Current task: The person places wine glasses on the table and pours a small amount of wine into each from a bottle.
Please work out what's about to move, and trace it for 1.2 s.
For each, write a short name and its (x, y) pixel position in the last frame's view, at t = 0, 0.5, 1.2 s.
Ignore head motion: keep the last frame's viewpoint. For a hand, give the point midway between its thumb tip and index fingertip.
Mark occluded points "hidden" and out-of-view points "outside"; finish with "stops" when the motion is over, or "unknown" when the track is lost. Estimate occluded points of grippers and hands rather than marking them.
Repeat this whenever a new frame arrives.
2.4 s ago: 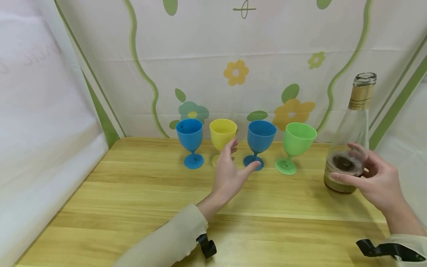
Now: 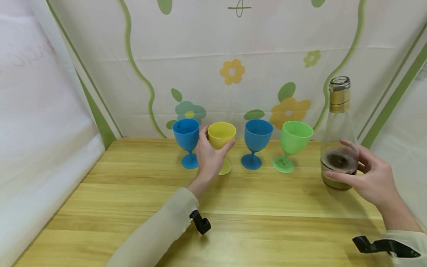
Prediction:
yellow plastic goblet: (222, 140) (226, 149) (236, 156)
glass wine bottle: (339, 141) (333, 143) (316, 147)
left hand: (221, 133) (226, 142) (236, 151)

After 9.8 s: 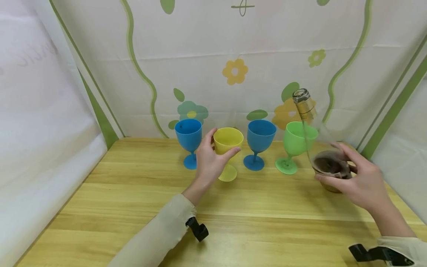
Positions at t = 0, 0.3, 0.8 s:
glass wine bottle: (320, 145) (328, 143) (334, 142)

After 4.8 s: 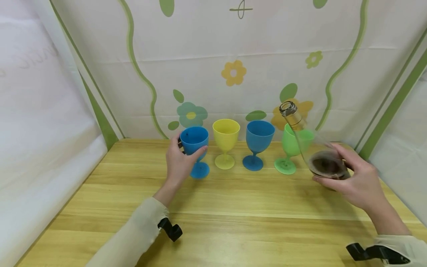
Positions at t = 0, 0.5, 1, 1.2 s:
blue plastic goblet: (195, 145) (202, 150) (214, 155) (219, 157)
glass wine bottle: (314, 148) (310, 150) (305, 152) (304, 153)
left hand: (194, 139) (202, 145) (214, 150) (219, 152)

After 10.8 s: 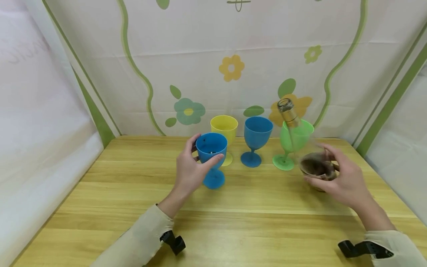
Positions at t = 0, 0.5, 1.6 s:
blue plastic goblet: (211, 153) (203, 148) (193, 138)
glass wine bottle: (306, 148) (334, 141) (354, 144)
left hand: (210, 145) (200, 139) (190, 129)
right hand: (315, 165) (332, 157) (340, 156)

